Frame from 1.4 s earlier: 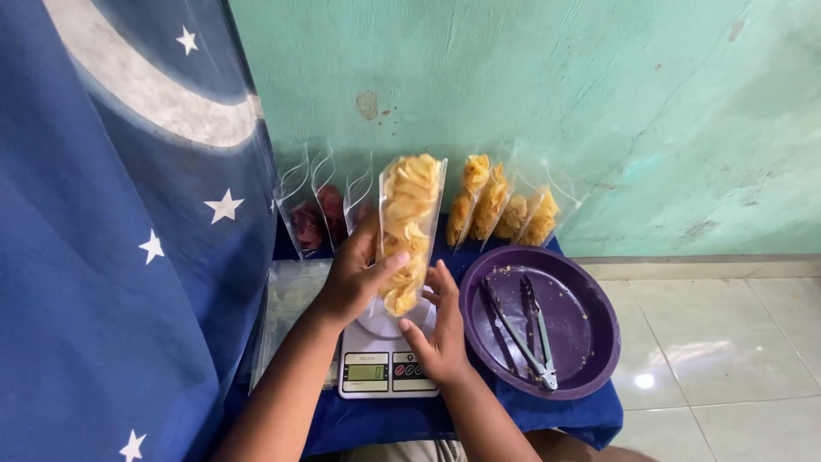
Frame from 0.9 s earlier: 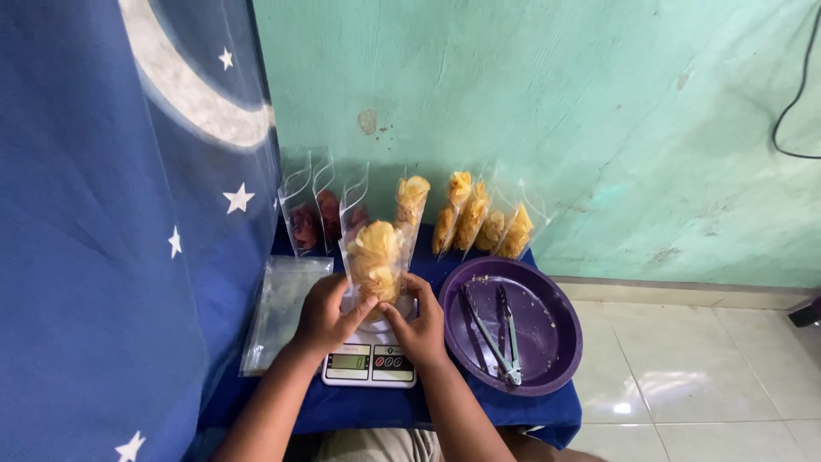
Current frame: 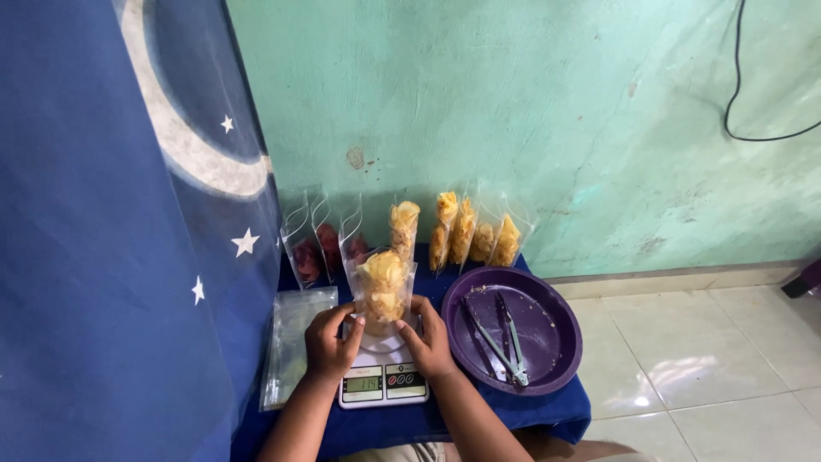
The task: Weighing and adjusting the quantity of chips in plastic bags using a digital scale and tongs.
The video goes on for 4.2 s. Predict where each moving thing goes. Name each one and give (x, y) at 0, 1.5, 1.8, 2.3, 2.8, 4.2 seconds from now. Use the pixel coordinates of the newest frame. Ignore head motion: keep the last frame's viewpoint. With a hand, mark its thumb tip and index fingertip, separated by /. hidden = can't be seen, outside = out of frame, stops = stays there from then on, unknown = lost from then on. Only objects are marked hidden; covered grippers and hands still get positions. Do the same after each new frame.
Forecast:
clear plastic bag of yellow chips: (384, 290) (384, 290) (382, 289) (374, 291) (369, 287) (357, 282)
metal tongs: (502, 341) (502, 341) (502, 341) (484, 327) (462, 309) (465, 325)
left hand: (361, 318)/(360, 308) (390, 328)/(359, 273) (393, 330)/(370, 297) (385, 320)/(364, 294) (380, 313)/(355, 294) (375, 304)/(347, 290)
right hand: (398, 319)/(400, 303) (399, 329)/(410, 290) (427, 324)/(441, 304) (483, 351)/(499, 320) (464, 337)/(497, 310) (494, 321)/(455, 305)

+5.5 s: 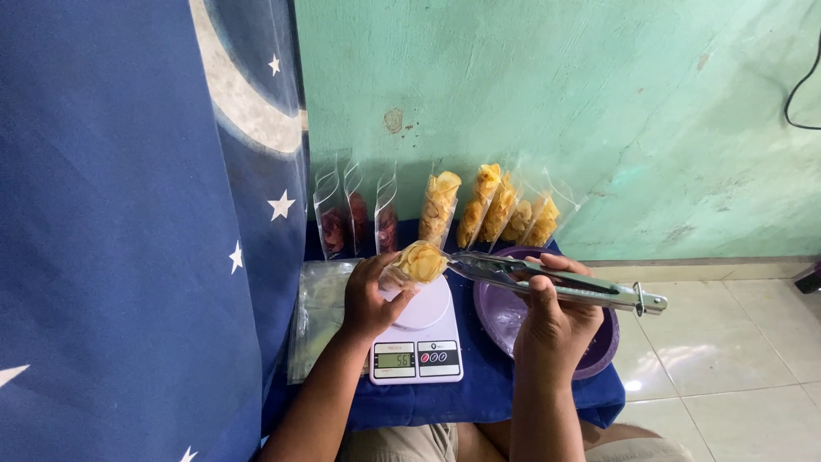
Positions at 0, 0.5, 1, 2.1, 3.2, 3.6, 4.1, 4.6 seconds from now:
clear plastic bag of yellow chips: (414, 267) (416, 271) (417, 266) (411, 258) (406, 256) stops
metal tongs: (558, 282) (544, 264) (548, 253) (543, 300) (503, 286) (477, 290) (471, 283) (466, 279)
right hand: (535, 276)/(545, 260) (511, 256)/(528, 243) (540, 237)/(539, 235) (556, 275)/(548, 275) (486, 300)/(504, 265) (459, 315)/(478, 274) (457, 313)/(472, 268) (455, 313)/(467, 275)

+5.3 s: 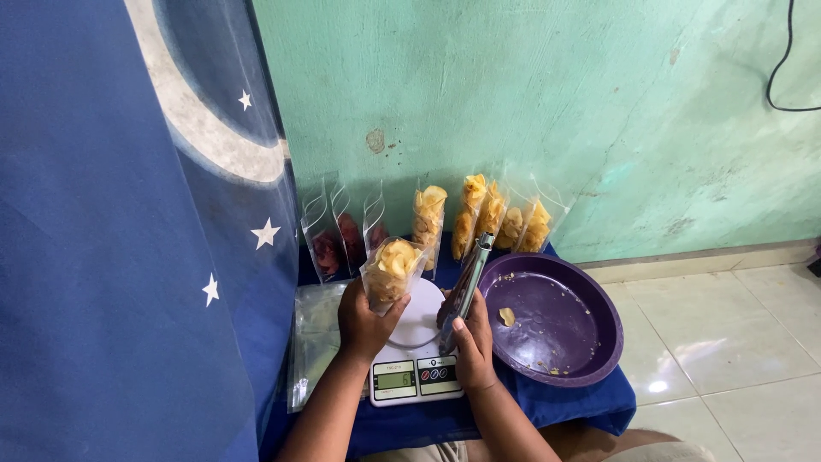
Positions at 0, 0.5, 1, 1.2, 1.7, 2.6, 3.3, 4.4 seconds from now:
clear plastic bag of yellow chips: (390, 272) (388, 275) (398, 282) (400, 283) (404, 288) (407, 296) (406, 288) (387, 272)
metal tongs: (464, 291) (471, 293) (540, 294) (536, 293) (513, 286) (499, 282) (529, 260) (530, 277)
left hand: (406, 298)/(378, 271) (400, 293)/(375, 269) (388, 296)/(371, 265) (387, 296)/(371, 265) (390, 299)/(376, 266) (386, 310)/(383, 267) (395, 299)/(383, 265) (407, 292)/(380, 276)
right hand: (457, 321)/(453, 286) (455, 321)/(469, 281) (497, 314)/(527, 279) (484, 314)/(514, 276) (465, 308)/(485, 269) (463, 312)/(468, 274) (490, 284)/(512, 247) (495, 294)/(530, 276)

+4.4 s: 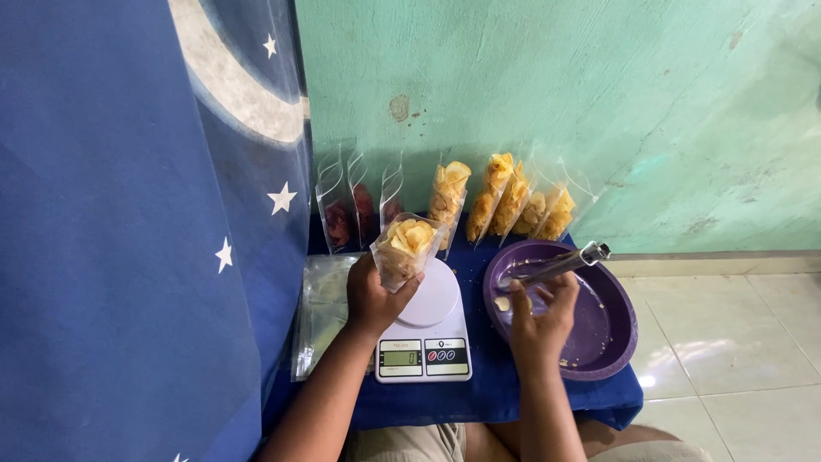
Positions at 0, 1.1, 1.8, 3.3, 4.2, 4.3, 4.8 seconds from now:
metal tongs: (554, 267) (475, 280) (470, 281) stops
right hand: (515, 282)/(554, 265) (466, 316)/(481, 265) (449, 320)/(471, 271) (450, 321)/(463, 270) stops

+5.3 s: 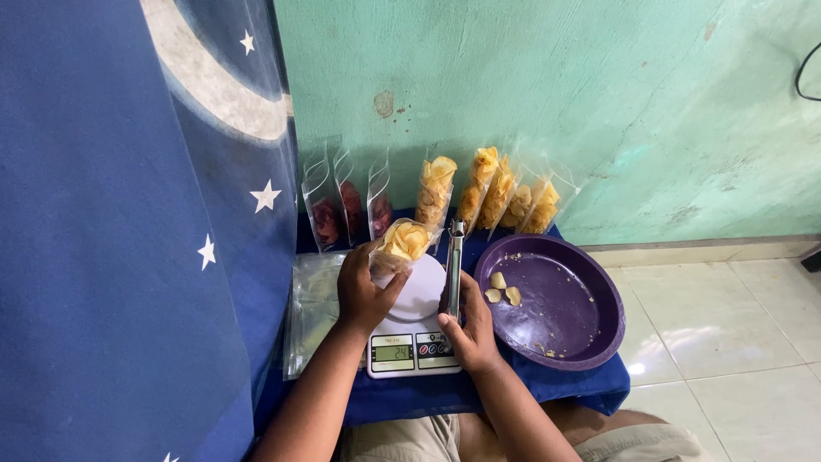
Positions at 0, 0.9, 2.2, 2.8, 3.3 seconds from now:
clear plastic bag of yellow chips: (400, 248) (408, 252) stops
metal tongs: (453, 272) (554, 266) (542, 244) (550, 247) (502, 256)
right hand: (440, 314)/(449, 265) (494, 292)/(533, 249) (462, 259)/(506, 234) (506, 266)/(528, 250) (470, 279)/(519, 243)

